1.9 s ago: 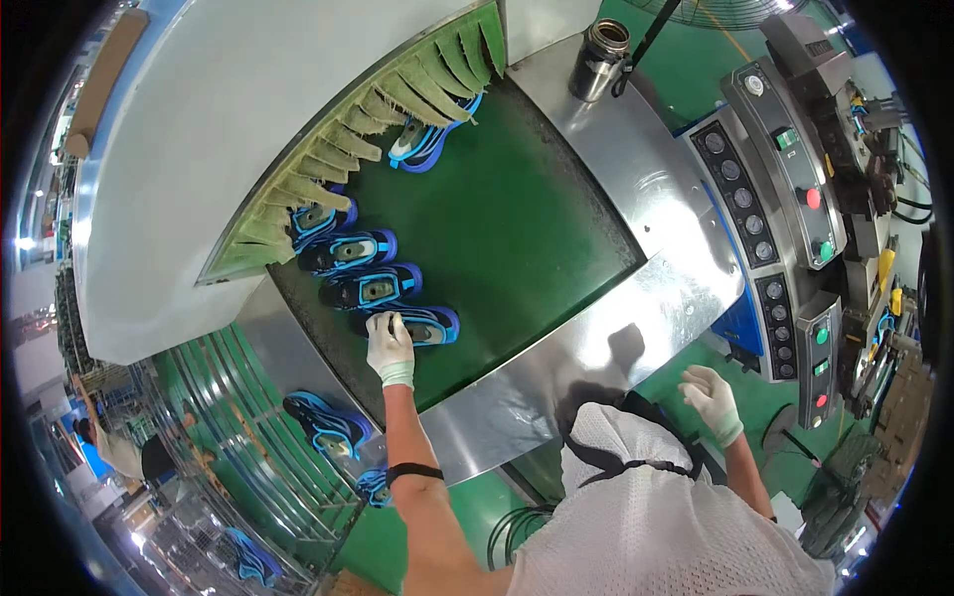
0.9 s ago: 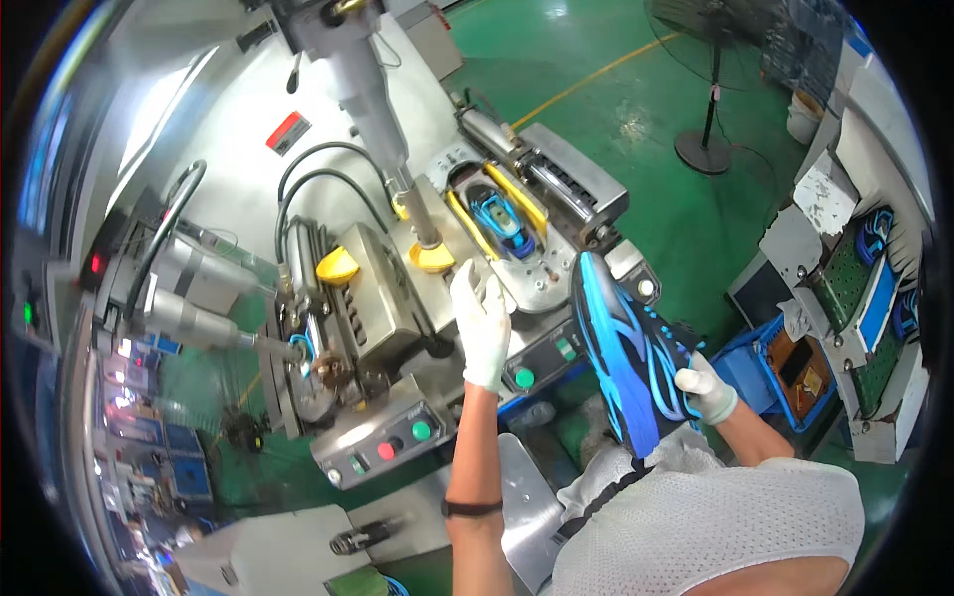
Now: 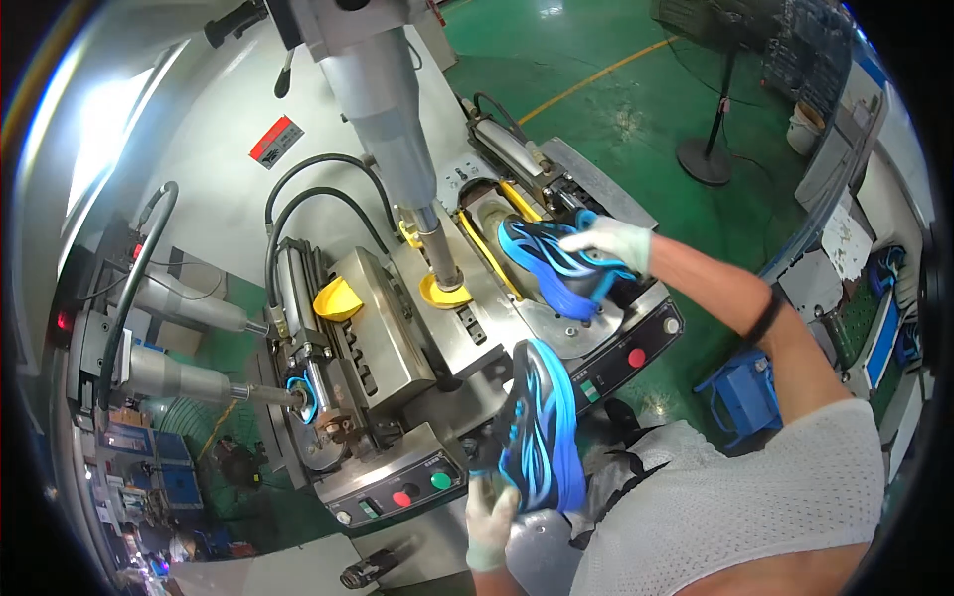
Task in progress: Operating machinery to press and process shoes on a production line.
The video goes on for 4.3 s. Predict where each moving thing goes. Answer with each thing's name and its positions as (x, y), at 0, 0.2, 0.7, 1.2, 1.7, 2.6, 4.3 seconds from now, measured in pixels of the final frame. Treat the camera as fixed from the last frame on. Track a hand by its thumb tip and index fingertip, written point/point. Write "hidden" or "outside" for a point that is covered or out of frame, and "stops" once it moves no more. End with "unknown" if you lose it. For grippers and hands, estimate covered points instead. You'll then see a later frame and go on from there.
black and blue sneaker: (563, 264) (532, 237) (503, 270) (519, 224) stops
black and blue sneaker: outside outside outside outside outside (481, 473) (351, 370)
black and blue sneaker: (540, 429) (531, 518) (498, 536) (507, 536) stops
black and blue sneaker: (303, 396) (303, 396) (303, 396) (303, 396) (303, 396) (334, 396) outside
left hand: (511, 486)/(499, 466) (520, 561)/(499, 550) (534, 533)/(505, 545) outside outside (358, 431)/(330, 421) (542, 563)/(528, 585)
right hand: (564, 246)/(564, 245) (519, 245)/(531, 231) (521, 299)/(512, 257) (606, 398)/(571, 375) (641, 476)/(632, 443) (535, 471)/(502, 457) (338, 356)/(342, 351)

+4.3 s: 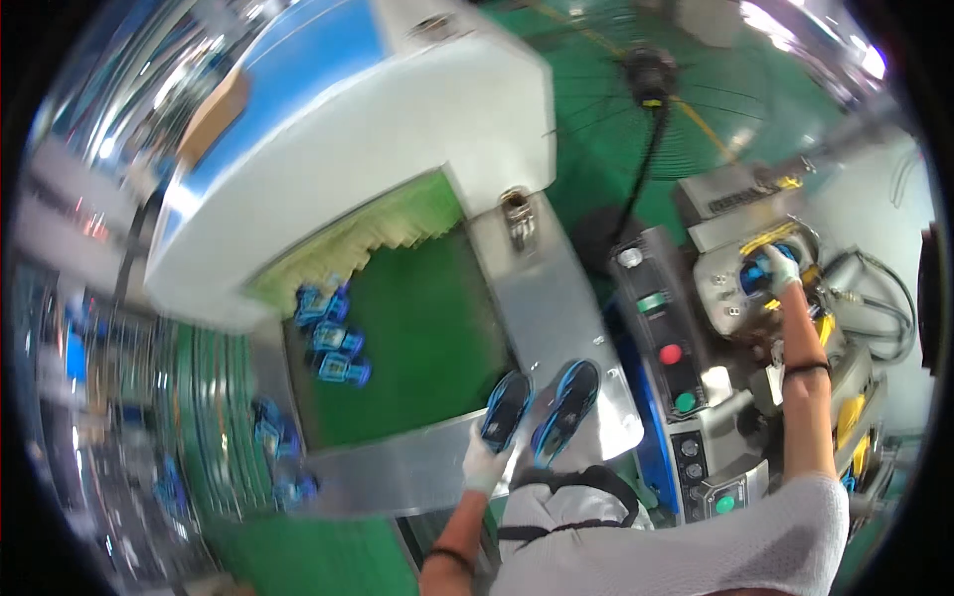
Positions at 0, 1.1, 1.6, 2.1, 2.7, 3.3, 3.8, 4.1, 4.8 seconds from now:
black and blue sneaker: (340, 368) (340, 368) (340, 368) (340, 368) (340, 368) (341, 372) (431, 425) (617, 531) outside
black and blue sneaker: (766, 270) (794, 246) stops
black and blue sneaker: (566, 410) (572, 454) outside outside outside stops
black and blue sneaker: (505, 410) (520, 416) outside outside hidden hidden outside stops
left hand: (517, 441)/(480, 417) (516, 437)/(505, 414) outside outside (488, 392)/(483, 394) (333, 363)/(331, 361) (422, 412)/(421, 409) (639, 538)/(669, 530) (813, 506)/(834, 476)
right hand: (771, 250)/(770, 252) (568, 470)/(581, 463) outside outside (583, 562)/(592, 556) (574, 552)/(593, 549) (452, 457)/(470, 433) (596, 536)/(617, 524) outside

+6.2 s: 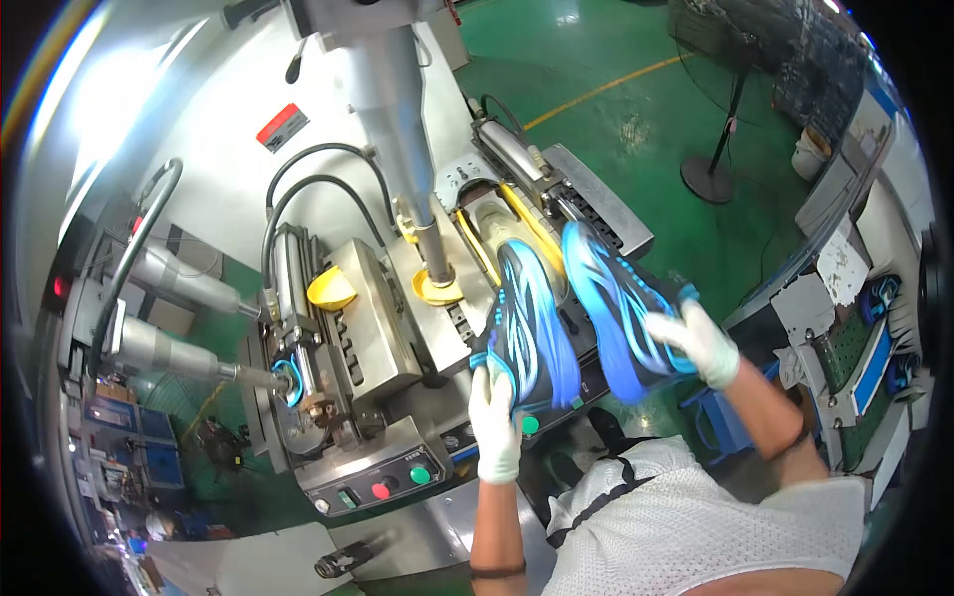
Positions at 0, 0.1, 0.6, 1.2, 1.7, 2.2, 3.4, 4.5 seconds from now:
black and blue sneaker: (528, 328) (528, 410) (493, 547) stops
black and blue sneaker: (626, 313) (565, 274) (524, 248) (507, 239) stops
black and blue sneaker: outside outside outside outside outside outside (481, 412) (350, 351)
black and blue sneaker: (288, 381) (288, 381) (288, 381) (288, 381) (288, 381) (288, 381) (323, 370) (476, 582)
left hand: (515, 395)/(500, 363) (502, 468)/(493, 445) (521, 552)/(495, 559) outside outside outside/(436, 591) (320, 379)/(309, 379) (515, 585)/outside
right hand: (647, 324)/(646, 310) (566, 256)/(566, 257) (524, 232)/(535, 226) (558, 383)/(534, 348) (522, 549)/(502, 526) (496, 594)/(488, 581) (523, 445)/(509, 402) (339, 350)/(346, 340)

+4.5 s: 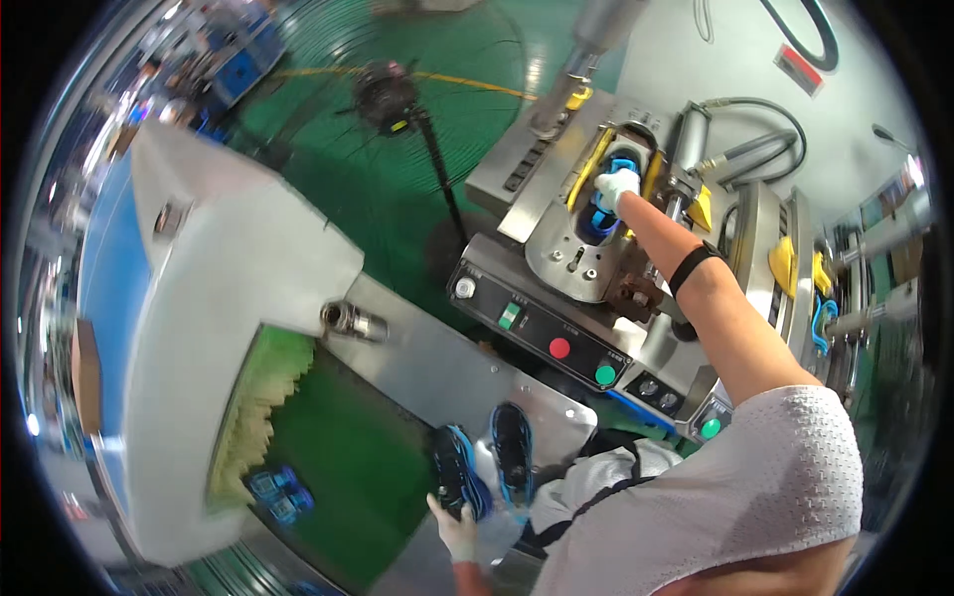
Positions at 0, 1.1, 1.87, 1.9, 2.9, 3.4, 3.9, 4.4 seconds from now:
black and blue sneaker: (511, 454) (511, 450) outside outside hidden hidden hidden hidden
black and blue sneaker: (611, 195) (627, 160) stops
black and blue sneaker: (286, 502) (286, 502) (286, 502) (286, 502) (286, 502) (296, 502) (396, 506) (749, 522)
black and blue sneaker: (458, 474) (466, 454) outside outside hidden hidden hidden outside
left hand: (470, 503)/(432, 492) (495, 479)/(462, 463) outside/(709, 583) outside/(721, 589) (411, 476)/(406, 469) (286, 497)/(280, 498) (413, 504)/(410, 499) (739, 460)/(762, 421)
right hand: (603, 181)/(612, 183) (516, 454)/(532, 440) outside outside (635, 538)/(643, 526) (604, 495)/(613, 478) (442, 524)/(434, 490) (736, 543)/(734, 516)

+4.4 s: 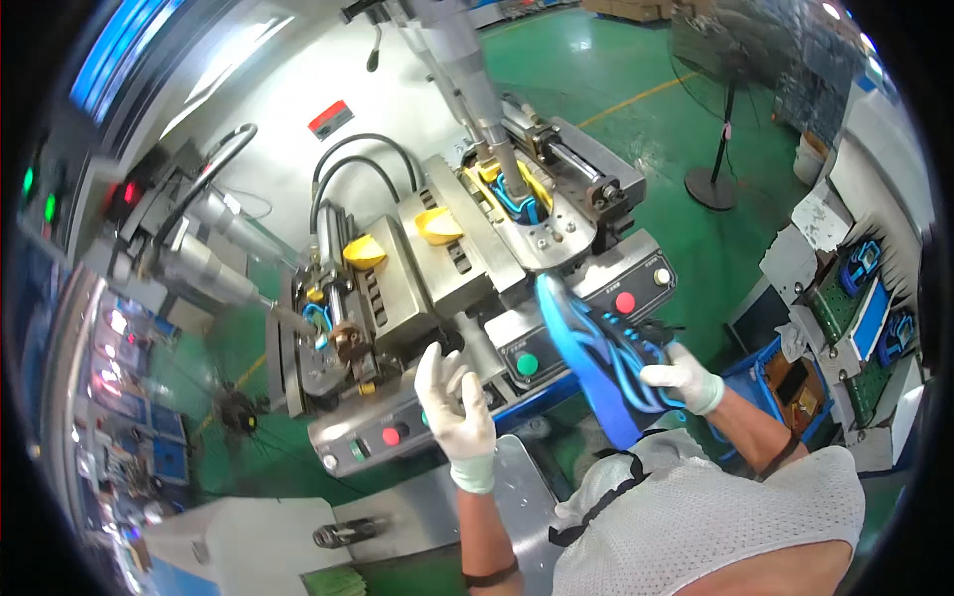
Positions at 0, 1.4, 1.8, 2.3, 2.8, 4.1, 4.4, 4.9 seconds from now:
black and blue sneaker: (514, 195) (536, 234) (514, 426) (485, 519) (497, 516) stops
black and blue sneaker: (316, 322) (316, 322) (316, 322) (316, 322) (316, 322) (316, 322) (316, 322) (338, 341)
black and blue sneaker: (608, 361) (641, 234) (522, 215) (527, 214) (509, 196) stops
black and blue sneaker: outside outside outside outside outside (482, 432) (499, 343) (501, 327)
left hand: (472, 377)/(439, 348) (521, 262)/(513, 257) (500, 479)/(488, 468) (526, 516)/(493, 533) outside (337, 460)/(302, 445) (323, 385)/(297, 382) (346, 347)/(326, 350)
right hand: (641, 376)/(625, 360) (669, 266)/(667, 244) (519, 212)/(529, 199) (518, 209)/(515, 191) (574, 328)/(543, 300) (501, 423)/(494, 417) (542, 322)/(504, 327) (535, 313)/(515, 314)

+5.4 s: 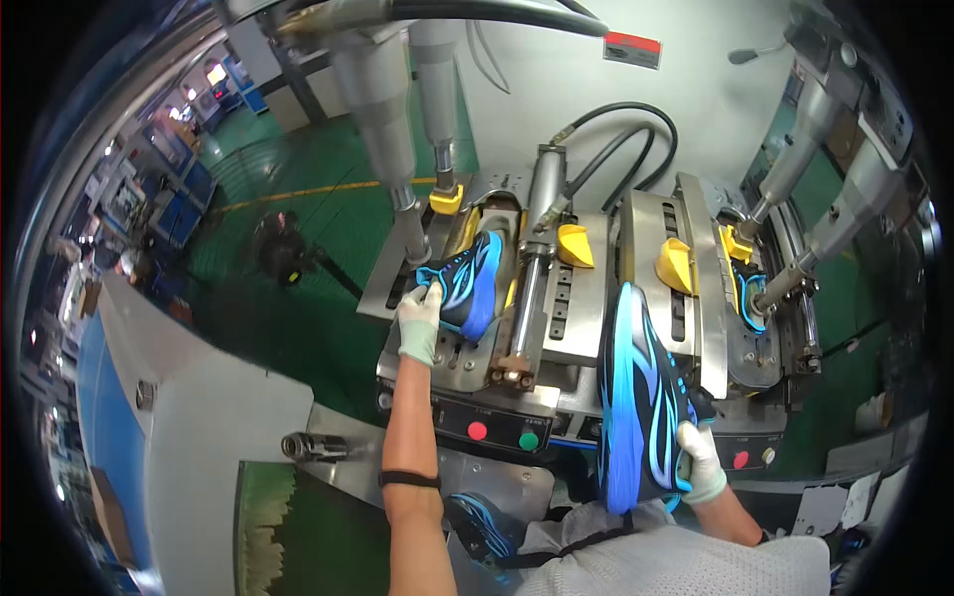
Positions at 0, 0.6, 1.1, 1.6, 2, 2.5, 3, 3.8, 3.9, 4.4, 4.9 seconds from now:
black and blue sneaker: (465, 286) (420, 523) (458, 536) (460, 534) (471, 537) (481, 545) stops
black and blue sneaker: (645, 402) (513, 274) (519, 257) (490, 256) (490, 256) (490, 256) (490, 256) (490, 256) (490, 256) (490, 256) hidden
black and blue sneaker: outside outside outside outside outside outside outside outside outside (459, 573) (452, 585)
left hand: (454, 281)/(451, 283) (405, 556)/(391, 547) (497, 561)/(463, 559) (491, 540)/(466, 545) (502, 535)/(468, 544) (476, 576)/(446, 570) outside outside outside outside outside
right hand: (685, 426)/(676, 393) (508, 253)/(522, 245) (493, 244)/(502, 232) (543, 438)/(522, 405) (523, 530)/(509, 495) (559, 519)/(559, 492) (660, 522)/(667, 515) (558, 558)/(571, 532) (568, 553)/(578, 527) (599, 518)/(601, 493) (496, 535)/(481, 514)

